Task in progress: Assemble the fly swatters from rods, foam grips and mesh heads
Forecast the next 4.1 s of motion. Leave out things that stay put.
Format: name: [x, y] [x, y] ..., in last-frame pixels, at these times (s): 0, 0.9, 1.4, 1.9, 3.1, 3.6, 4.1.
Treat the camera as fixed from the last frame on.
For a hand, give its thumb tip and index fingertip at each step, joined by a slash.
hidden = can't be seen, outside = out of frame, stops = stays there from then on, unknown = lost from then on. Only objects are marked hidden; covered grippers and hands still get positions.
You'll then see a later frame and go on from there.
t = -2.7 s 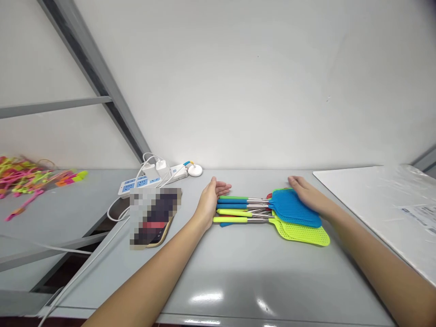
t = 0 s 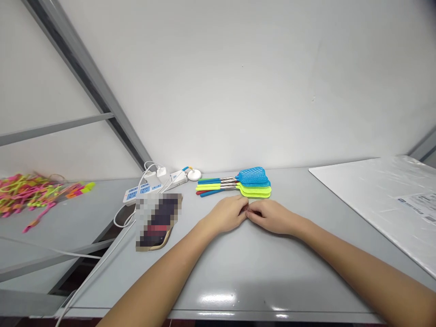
blue mesh swatter head: [253, 175] [253, 175] [253, 175] [252, 176] [256, 171] [238, 194] [239, 191]
metal rod: [228, 180] [228, 180] [228, 180] [227, 180] [267, 209] [267, 217] [262, 196]
blue foam grip: [209, 181] [209, 181] [209, 181] hidden [272, 242] [294, 236] [308, 205]
left hand: [247, 212]/[247, 215] [249, 212]/[250, 215] [233, 190]/[234, 190] [223, 183]/[224, 179] [271, 228]/[269, 231] [233, 181]/[228, 171] [231, 176]/[227, 171]
right hand: [251, 214]/[256, 223] [257, 213]/[259, 215] [255, 212]/[258, 216] [253, 212]/[257, 216] [262, 183]/[266, 202] [254, 209]/[254, 221] [269, 202]/[266, 206]

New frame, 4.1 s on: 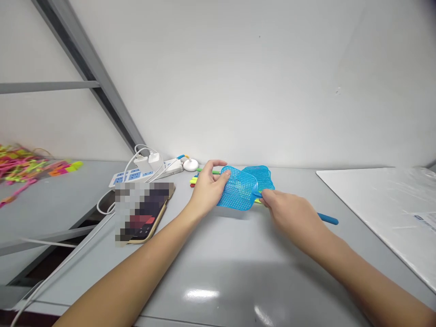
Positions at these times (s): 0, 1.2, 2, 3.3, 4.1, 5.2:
blue mesh swatter head: [238, 189] [242, 188] [229, 196] [160, 229] [168, 218] [168, 218]
metal rod: [264, 198] [277, 184] [278, 188] [252, 217] [234, 213] hidden
blue foam grip: [325, 218] [323, 185] [330, 210] [310, 235] [260, 216] hidden
left hand: [231, 171]/[227, 165] [225, 172]/[226, 170] [226, 177]/[227, 174] [202, 234]/[198, 212] [220, 210]/[217, 215] [246, 231]/[247, 233]
right hand: [271, 205]/[267, 209] [275, 186]/[276, 190] [276, 185]/[280, 192] [252, 215]/[254, 220] [262, 219]/[265, 219] [262, 236]/[270, 247]

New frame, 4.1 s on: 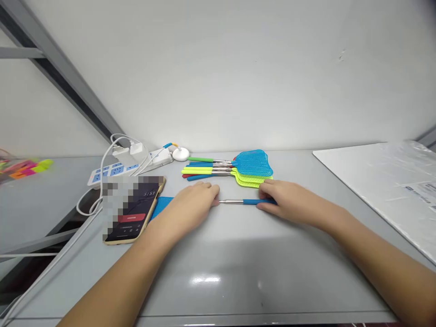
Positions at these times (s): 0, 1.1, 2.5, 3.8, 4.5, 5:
metal rod: [232, 202] hidden hidden [224, 192] [210, 189] [210, 189]
blue foam grip: [260, 202] hidden [228, 198] [248, 216] [216, 209] [217, 208]
left hand: [216, 200]/[214, 206] [246, 219]/[247, 220] [226, 210]/[215, 210] [205, 198]/[208, 200] [183, 175]/[179, 167] [177, 212]/[169, 197]
right hand: [261, 205]/[265, 204] [264, 223]/[273, 233] [233, 201]/[251, 207] [264, 220]/[250, 213] [227, 213]/[219, 211] [226, 214]/[218, 210]

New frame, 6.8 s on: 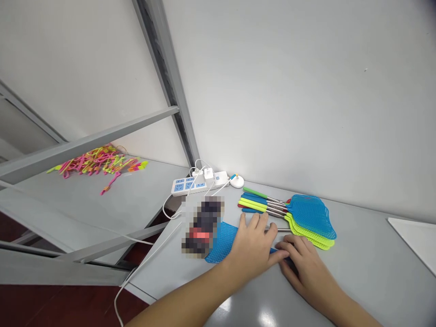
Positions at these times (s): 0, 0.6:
metal rod: [272, 229] [274, 242]
left hand: [289, 254]/[275, 228] [276, 254]/[269, 234]
right hand: [283, 258]/[276, 249] [280, 251]/[286, 241]

